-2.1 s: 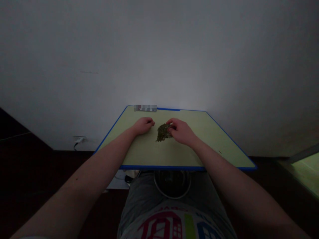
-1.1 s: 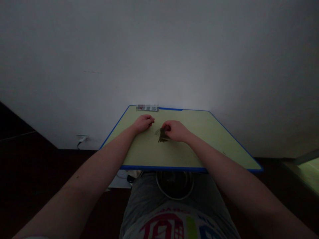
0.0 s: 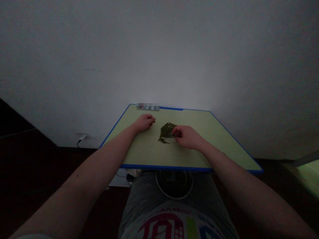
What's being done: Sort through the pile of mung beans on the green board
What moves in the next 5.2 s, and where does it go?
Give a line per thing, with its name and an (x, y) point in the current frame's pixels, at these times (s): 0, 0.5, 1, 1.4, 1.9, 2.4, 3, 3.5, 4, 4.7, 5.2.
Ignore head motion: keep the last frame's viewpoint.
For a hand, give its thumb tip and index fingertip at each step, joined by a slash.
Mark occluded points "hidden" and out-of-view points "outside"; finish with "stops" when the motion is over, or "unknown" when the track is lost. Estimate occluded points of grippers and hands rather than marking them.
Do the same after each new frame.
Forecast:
clear plastic protractor: (171, 136) (171, 135) (170, 135) (168, 135) (168, 135) (169, 135) (169, 135) (171, 135) (166, 134) (159, 139) (171, 144)
small batch of mung beans: (163, 141) (163, 141) (163, 141) (163, 141) (163, 141) (163, 141) (163, 141) (163, 141) (163, 141) (163, 143) (167, 149)
right hand: (179, 138)/(173, 135) (179, 136)/(174, 134) (178, 136)/(172, 134) (175, 136)/(170, 133) (175, 135)/(170, 132) (175, 136)/(170, 133) (175, 136)/(171, 133) (178, 136)/(173, 133) (173, 134)/(168, 131) (165, 135)/(158, 134) (177, 140)/(171, 138)

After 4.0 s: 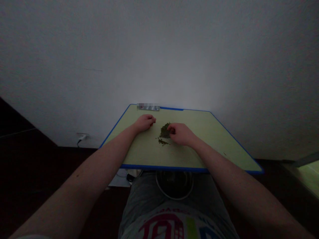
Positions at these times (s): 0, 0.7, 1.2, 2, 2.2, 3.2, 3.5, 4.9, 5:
clear plastic protractor: (166, 134) (159, 139) (171, 144) (183, 145) (181, 147) (183, 155) (184, 157) (189, 160) (189, 159)
small batch of mung beans: (162, 142) (163, 143) (167, 149) stops
right hand: (172, 134)/(167, 131) (164, 135)/(158, 134) (177, 141)/(170, 138) (191, 145)/(185, 140) (189, 146)/(183, 141) (192, 154)/(184, 148) (194, 156)/(186, 149) (195, 159)/(189, 153) (196, 158)/(190, 152)

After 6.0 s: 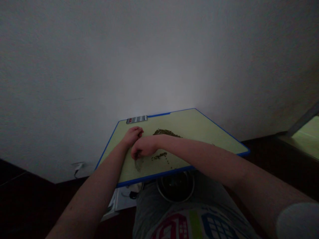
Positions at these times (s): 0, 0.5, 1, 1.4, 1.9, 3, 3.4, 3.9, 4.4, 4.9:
clear plastic protractor: (139, 163) (152, 159) (163, 155) (174, 152) (182, 157) (183, 162) (186, 155) (180, 161) (186, 158) (173, 156)
small batch of mung beans: (160, 156) (161, 156) (169, 160) (170, 160) (170, 162) (169, 163) stops
right hand: (140, 156)/(136, 163) (153, 153)/(148, 158) (166, 151)/(160, 151) (178, 149)/(173, 146) (186, 155)/(179, 152) (187, 159)/(179, 154) (190, 153)/(184, 149) (184, 159)/(176, 155) (190, 157)/(183, 152) (177, 154)/(171, 151)

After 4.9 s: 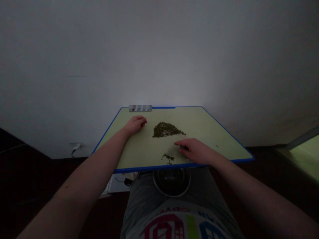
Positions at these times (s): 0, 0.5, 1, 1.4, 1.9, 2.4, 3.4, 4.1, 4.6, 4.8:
clear plastic protractor: (175, 151) (178, 158) (182, 159) (182, 151) (155, 154) (166, 155) (178, 159) (180, 156) (168, 156) (170, 158)
small batch of mung beans: (168, 158) (167, 161) (166, 160) (166, 160) (166, 160) (169, 161) (171, 165) stops
right hand: (180, 150)/(174, 146) (184, 155)/(175, 151) (187, 157)/(178, 151) (187, 149)/(180, 144) (157, 148)/(149, 148) (169, 149)/(160, 149) (185, 155)/(176, 151) (186, 155)/(180, 149) (174, 154)/(167, 150) (176, 155)/(168, 152)

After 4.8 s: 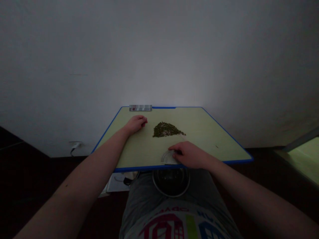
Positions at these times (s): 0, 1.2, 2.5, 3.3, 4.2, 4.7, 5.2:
clear plastic protractor: (169, 158) (166, 156) (179, 149) (162, 139) (173, 139) (181, 138) (170, 140)
right hand: (176, 155)/(168, 151) (172, 154)/(166, 149) (186, 148)/(180, 143) (166, 139)/(163, 135) (178, 140)/(176, 136) (184, 138)/(183, 134) (174, 139)/(172, 134)

